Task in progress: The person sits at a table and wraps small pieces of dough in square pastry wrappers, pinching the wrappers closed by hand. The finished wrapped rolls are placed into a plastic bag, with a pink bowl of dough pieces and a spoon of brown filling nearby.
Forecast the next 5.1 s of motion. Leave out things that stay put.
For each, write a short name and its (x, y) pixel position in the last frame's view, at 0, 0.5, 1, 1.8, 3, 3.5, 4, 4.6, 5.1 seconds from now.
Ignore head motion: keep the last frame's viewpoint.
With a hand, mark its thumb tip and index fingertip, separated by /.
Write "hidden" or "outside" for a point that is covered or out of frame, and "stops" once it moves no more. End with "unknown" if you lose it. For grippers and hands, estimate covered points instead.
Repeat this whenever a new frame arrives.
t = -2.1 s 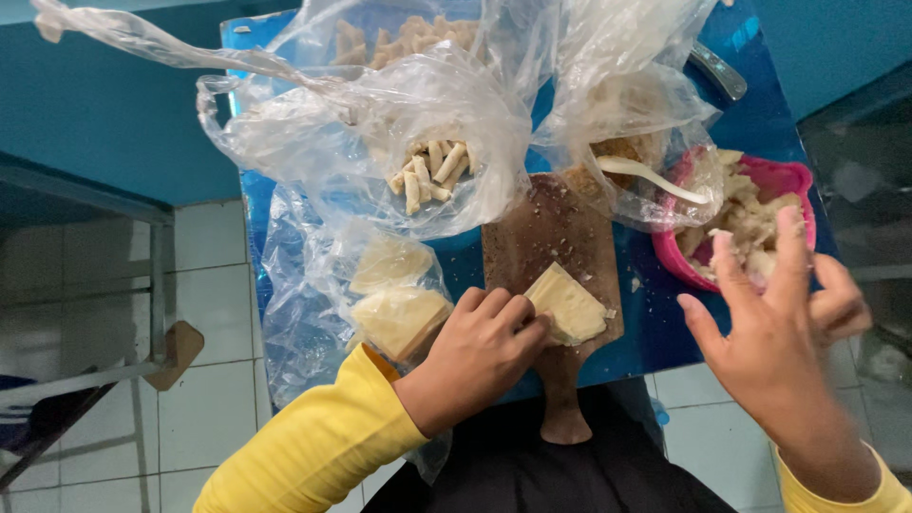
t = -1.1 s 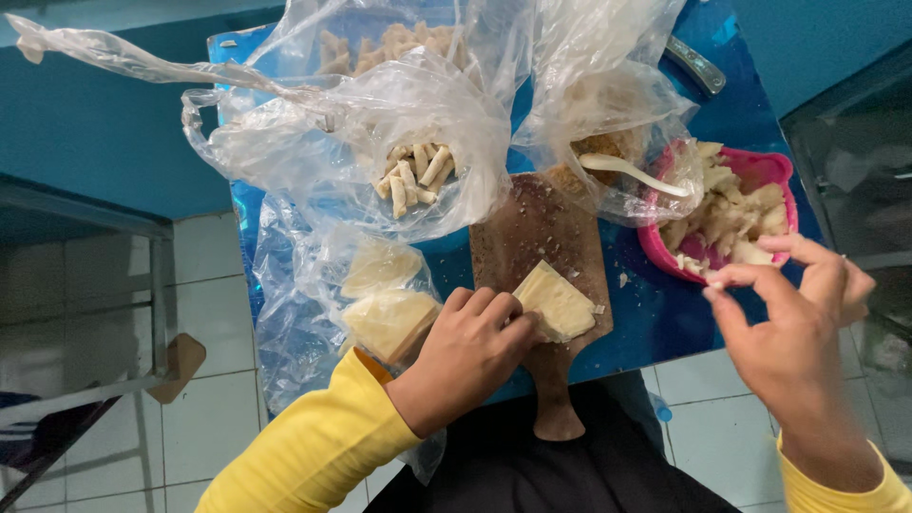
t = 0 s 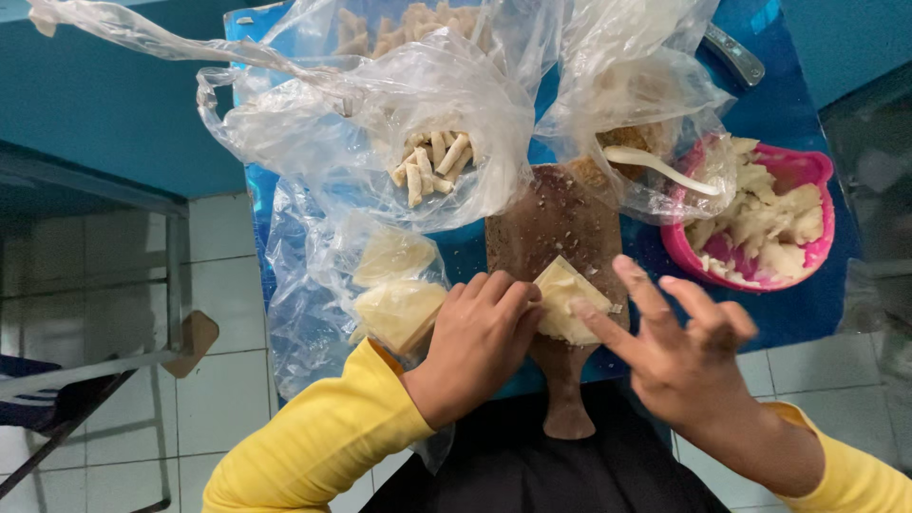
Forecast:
white plastic spoon: (656, 164) (656, 164) (656, 164) (670, 162) (649, 162) (693, 223) (601, 308) (692, 206) (645, 165)
left hand: (539, 316)/(533, 302) (538, 309)/(532, 302) (531, 327)/(544, 309) (545, 330)/(553, 309) (543, 327)/(553, 305) (533, 329)/(554, 303) (526, 327)/(552, 298) (541, 319)/(552, 303) (543, 325)/(554, 310)
right hand: (651, 327)/(587, 303) (645, 337)/(576, 318) (693, 272)/(669, 254) (710, 149)/(708, 146) (688, 150)/(676, 147) (756, 225)/(739, 215) (672, 352)/(651, 327) (741, 259)/(738, 233) (600, 329)/(615, 320)

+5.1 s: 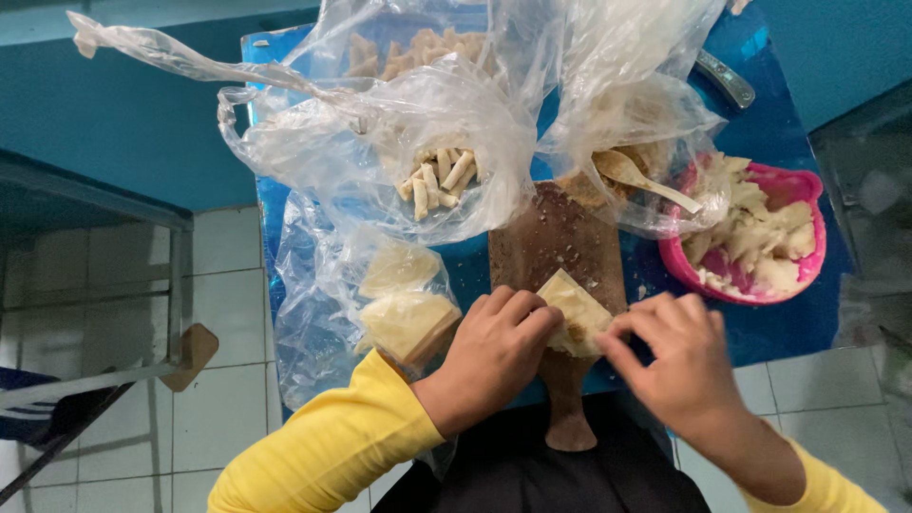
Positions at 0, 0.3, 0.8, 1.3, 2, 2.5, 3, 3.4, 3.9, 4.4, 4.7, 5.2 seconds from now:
square pastry wrapper: (574, 312) (573, 312) (572, 311) (572, 309) (569, 305) (568, 302) (567, 298) (566, 297) (564, 294) (562, 286) (563, 283) (582, 301)
left hand: (544, 338)/(555, 323) (540, 340)/(552, 327) (550, 334)/(563, 314) (537, 349)/(560, 327) (556, 340)/(557, 328) (541, 341)/(557, 322) (541, 334)/(556, 316) (544, 341)/(558, 319) (545, 332)/(553, 313) (537, 324)/(553, 287) (545, 313)/(554, 278) (549, 312)/(545, 277)
right hand: (601, 342)/(615, 333) (592, 347)/(607, 342) (593, 333)/(598, 319) (586, 362)/(581, 332) (577, 335)/(586, 330) (584, 344)/(576, 323) (582, 322)/(580, 314) (586, 331)/(576, 314) (577, 318)/(574, 304) (599, 323)/(576, 294) (589, 300)/(574, 266) (610, 307)/(615, 270)

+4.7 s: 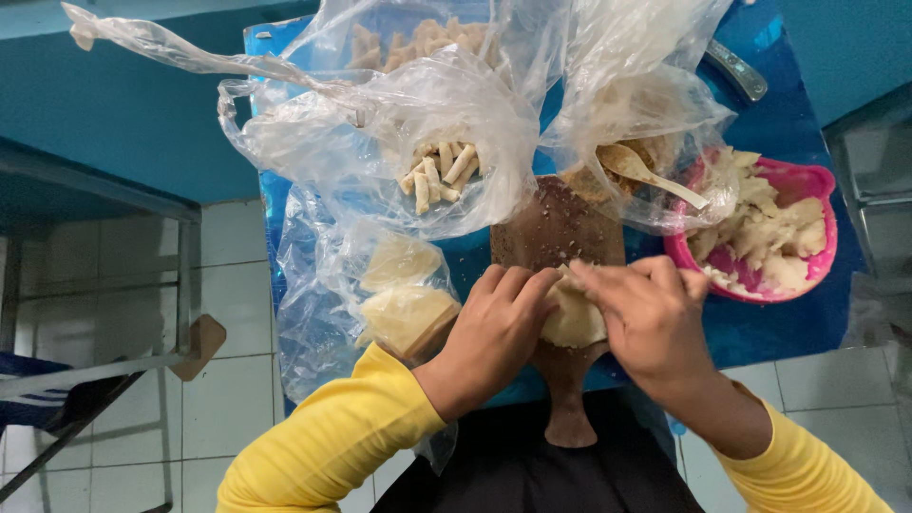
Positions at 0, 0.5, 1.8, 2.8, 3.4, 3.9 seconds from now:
square pastry wrapper: (566, 279) (581, 295) (610, 316) (613, 301) (622, 314) (629, 320)
left hand: (548, 309)/(557, 273) (551, 308)/(548, 273) (595, 330)/(601, 313) (606, 317)/(619, 292) (613, 322)/(625, 291) (617, 326)/(637, 299)
right hand: (593, 296)/(577, 262) (613, 303)/(618, 266) (699, 315)/(702, 281) (705, 329)/(635, 301) (724, 311)/(665, 305) (735, 310)/(668, 297)

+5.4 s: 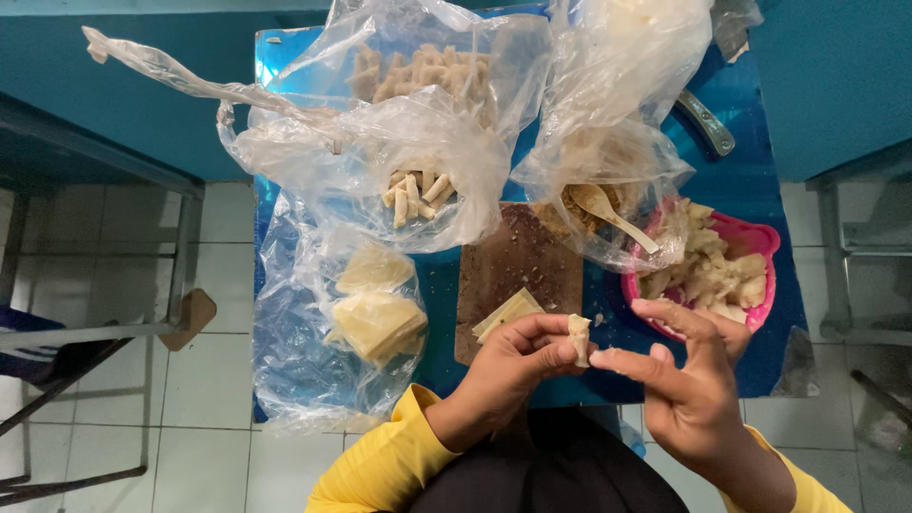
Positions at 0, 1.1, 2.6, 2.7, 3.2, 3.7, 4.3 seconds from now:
square pastry wrapper: (579, 339) (524, 389) hidden hidden hidden hidden hidden
left hand: (567, 348)/(580, 325) (503, 396)/(521, 369) (502, 337)/(499, 330) (501, 336)/(500, 328) (502, 337)/(499, 330) (499, 339)/(500, 333) (504, 340)/(506, 325)
right hand: (656, 352)/(600, 349) (629, 339)/(576, 328) (711, 356)/(718, 319) (705, 360)/(713, 323) (710, 350)/(704, 326) (698, 349)/(701, 331) (589, 336)/(533, 301)

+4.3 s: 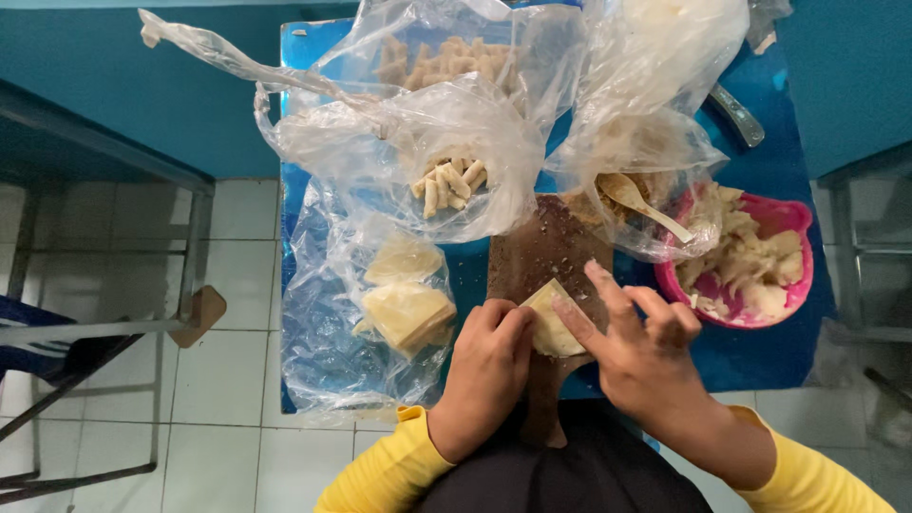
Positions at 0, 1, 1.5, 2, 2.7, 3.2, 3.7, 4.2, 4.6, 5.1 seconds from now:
white plastic spoon: (643, 208) (643, 208) (643, 208) (643, 208) (643, 208) (643, 208) (643, 208) (647, 207) (652, 180) (670, 176)
left hand: (527, 333)/(529, 318) (530, 328)/(527, 319) (530, 329)/(527, 322) (525, 328)/(524, 317) (527, 335)/(528, 325) (533, 336)/(530, 312) (535, 338)/(535, 328) (536, 333)/(543, 304) (539, 333)/(540, 299) (540, 334)/(539, 306)
right hand: (613, 329)/(557, 294) (613, 300)/(575, 266) (628, 358)/(572, 336) (622, 341)/(567, 299) (624, 372)/(564, 338) (591, 332)/(587, 325) (653, 365)/(593, 349) (656, 222)/(674, 215) (663, 183)/(661, 178) (702, 171)/(686, 166)

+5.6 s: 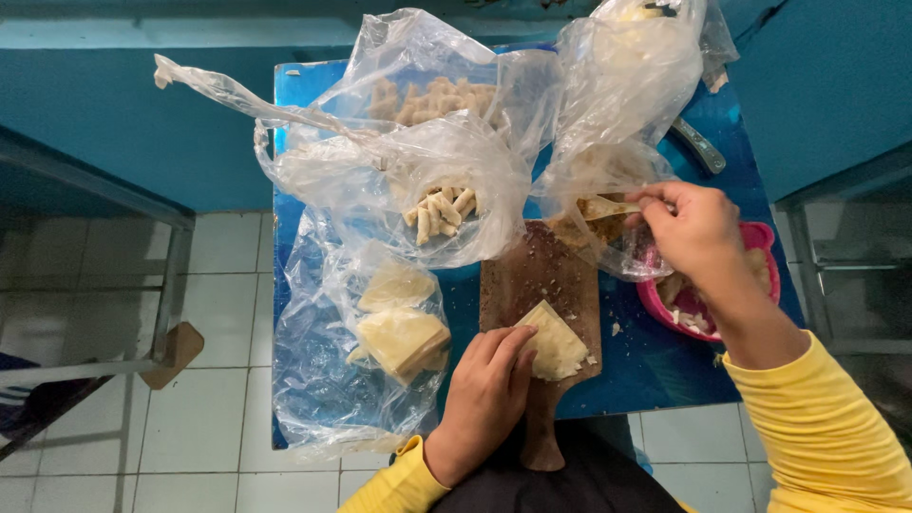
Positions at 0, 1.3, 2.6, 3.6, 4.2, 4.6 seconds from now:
white plastic spoon: (627, 208) (594, 345) (637, 221) stops
left hand: (530, 356)/(530, 328) (525, 355)/(518, 322) (536, 354)/(535, 326) (540, 361)/(544, 334) (540, 380)/(554, 352) (536, 379)/(548, 354)
right hand: (645, 199)/(634, 194) (634, 358)/(620, 349) (646, 244)/(642, 221) (575, 360)/(580, 342) (569, 356)/(577, 330) (571, 353)/(581, 333)

